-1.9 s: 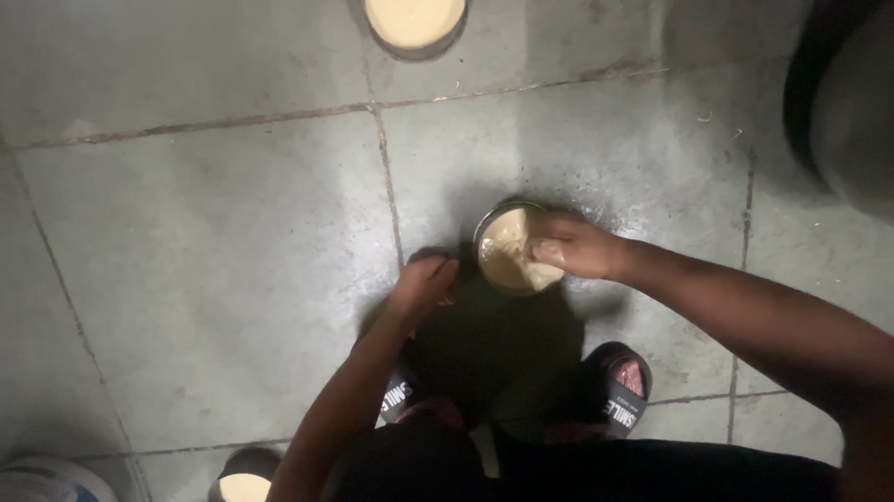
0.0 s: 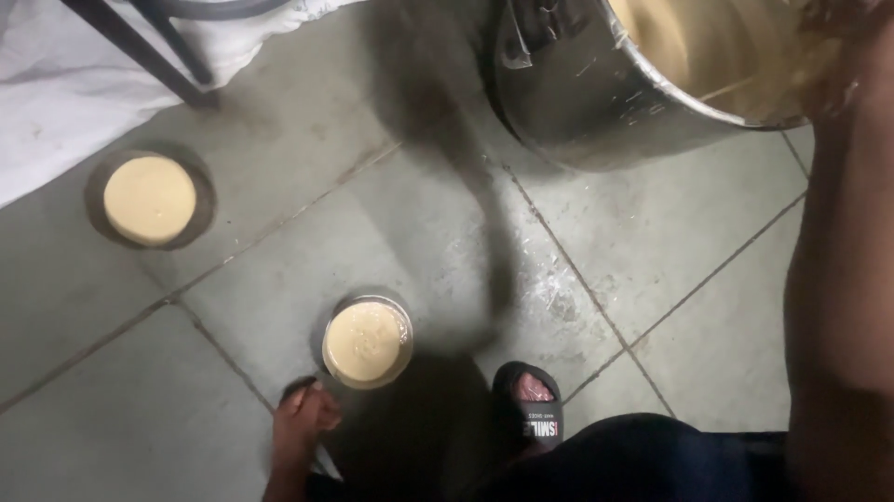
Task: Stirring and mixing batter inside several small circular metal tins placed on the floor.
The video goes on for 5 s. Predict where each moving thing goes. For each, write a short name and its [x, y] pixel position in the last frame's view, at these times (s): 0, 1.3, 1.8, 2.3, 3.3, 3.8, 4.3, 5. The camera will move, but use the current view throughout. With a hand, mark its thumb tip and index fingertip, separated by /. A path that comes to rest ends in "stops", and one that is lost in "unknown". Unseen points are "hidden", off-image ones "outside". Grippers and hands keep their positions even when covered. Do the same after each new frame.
small round metal tin of batter: [367, 342] [367, 342] [385, 318] [389, 311] stops
left hand: [317, 386]/[330, 401] [333, 372]/[342, 379] [345, 323]/[343, 329] [394, 365]/[399, 366] [387, 360]/[402, 366] [381, 345]/[389, 351] [359, 329]/[360, 341] [366, 336]/[368, 348]
right hand: outside/[890, 46] [739, 165]/[736, 133] [644, 256]/[651, 254] [425, 335]/[408, 322] [413, 338]/[393, 304] [425, 325]/[398, 309] [404, 331]/[384, 328] [413, 326]/[399, 317]

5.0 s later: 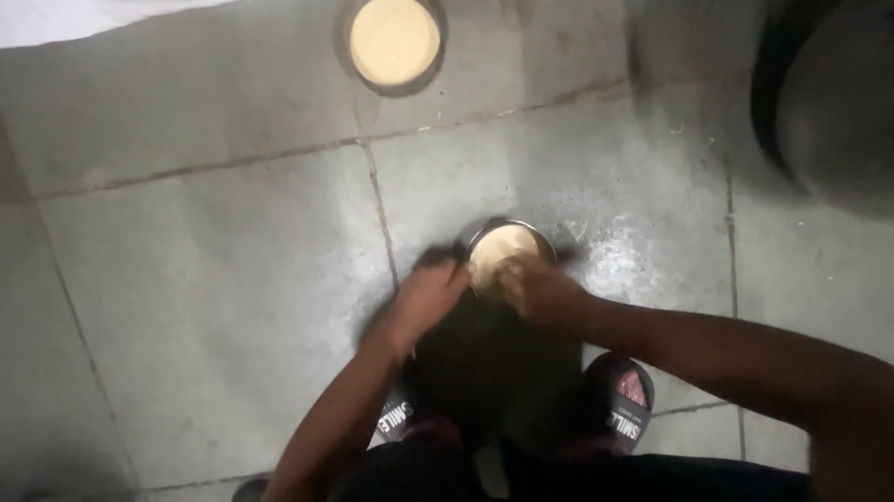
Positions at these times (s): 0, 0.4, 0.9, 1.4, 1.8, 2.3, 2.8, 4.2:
left hand: [471, 277]/[464, 287] [485, 311]/[490, 312] [469, 274]/[458, 287] [477, 313]/[478, 319] [461, 298]/[459, 305] [461, 294]/[460, 299] [461, 291]/[457, 296] [454, 295]/[452, 303]
right hand: [518, 286]/[506, 271] [515, 294]/[501, 267] [526, 277]/[495, 262] [537, 291]/[513, 264] [541, 288]/[524, 265] [541, 274]/[512, 256] [510, 255]/[503, 248] [527, 287]/[508, 267]

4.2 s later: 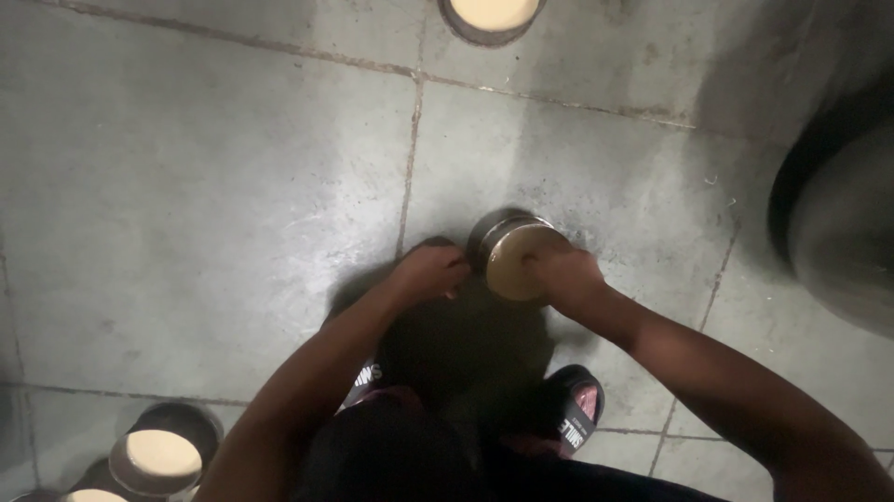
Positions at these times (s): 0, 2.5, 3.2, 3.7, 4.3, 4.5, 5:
small round metal tin of batter: [522, 257] [551, 258] [541, 247] [545, 246] [556, 247] [554, 244] [530, 236]
left hand: [467, 268]/[460, 275] [530, 280]/[518, 294] [522, 217]/[507, 220] [530, 217]/[506, 219] [537, 211]/[521, 221] [522, 218]/[521, 212] [526, 193]/[528, 184]
right hand: [537, 284]/[525, 259] outside [558, 234]/[569, 236] [526, 276]/[520, 249] [581, 310]/[573, 286] [586, 278]/[564, 258] [605, 270]/[579, 249]

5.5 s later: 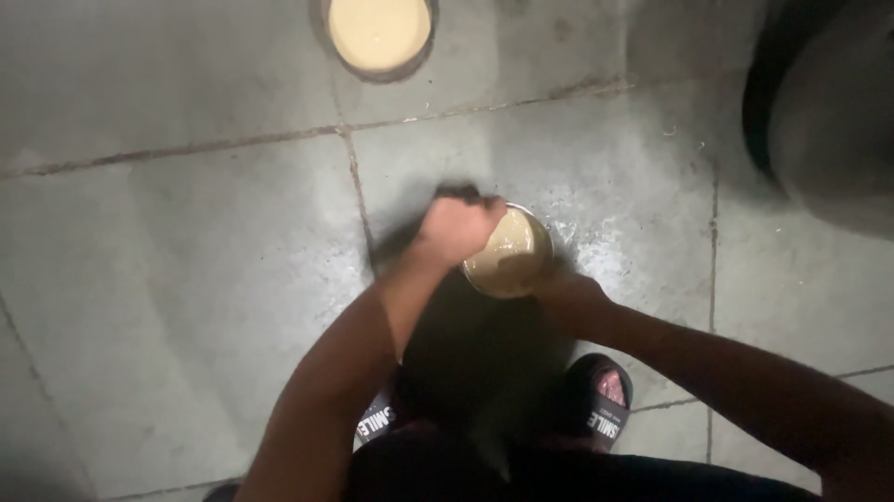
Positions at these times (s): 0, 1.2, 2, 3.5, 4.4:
small round metal tin of batter: [506, 250] [481, 247] [489, 254] stops
left hand: [479, 220]/[484, 206] [444, 242]/[431, 247] [454, 251]/[441, 255] [448, 260]/[434, 277] [445, 269]/[433, 286]
right hand: [540, 295]/[531, 287] [479, 277]/[469, 251] [486, 276]/[473, 252] [489, 286]/[470, 268] [493, 278]/[478, 247]

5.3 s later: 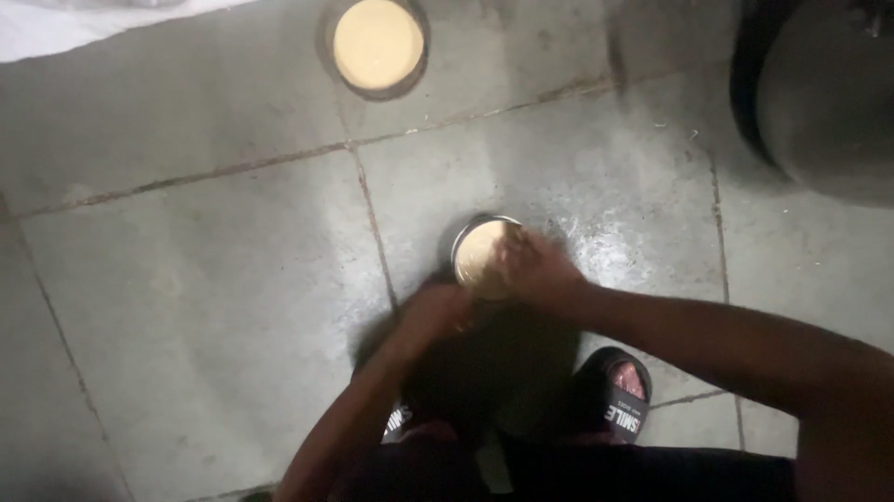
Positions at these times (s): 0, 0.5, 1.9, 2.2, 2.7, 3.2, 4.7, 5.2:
left hand: [470, 292]/[473, 307] [483, 305]/[480, 314] [433, 269]/[437, 276] [435, 269]/[438, 276] [437, 270]/[440, 281] [440, 271]/[440, 286] [429, 263]/[436, 267] [420, 265]/[429, 272]
right hand: [518, 283]/[484, 259] [518, 279]/[488, 257] [508, 247]/[501, 254] [493, 263]/[499, 261] [517, 278]/[509, 266] [517, 287]/[502, 266] [541, 223]/[556, 216] unknown

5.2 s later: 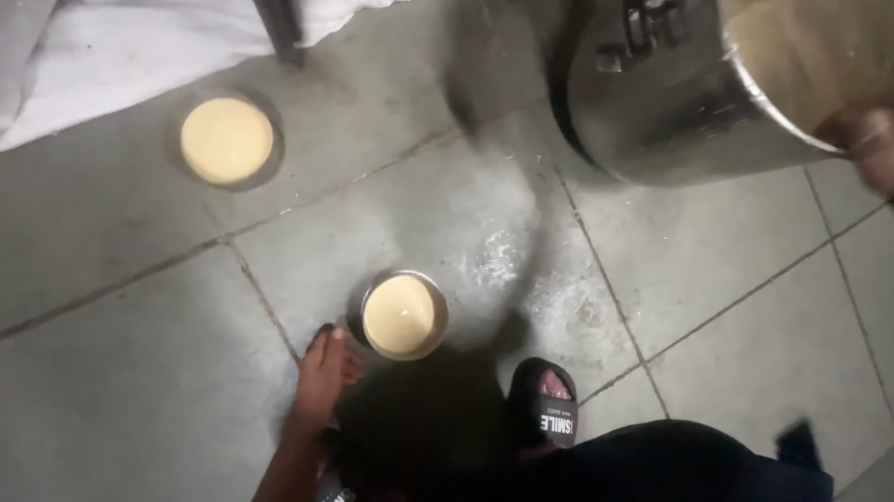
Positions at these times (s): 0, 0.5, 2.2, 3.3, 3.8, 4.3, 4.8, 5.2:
small round metal tin of batter: [404, 314] [404, 314] [404, 318] [417, 297] [419, 297] [426, 298] [414, 305] [426, 295]
left hand: [337, 332]/[350, 337] [339, 327]/[353, 333] [366, 324]/[358, 305] [378, 291]/[386, 267] [375, 301]/[382, 267] [377, 297]/[382, 270] [379, 281]/[397, 258] [383, 283]/[394, 253]

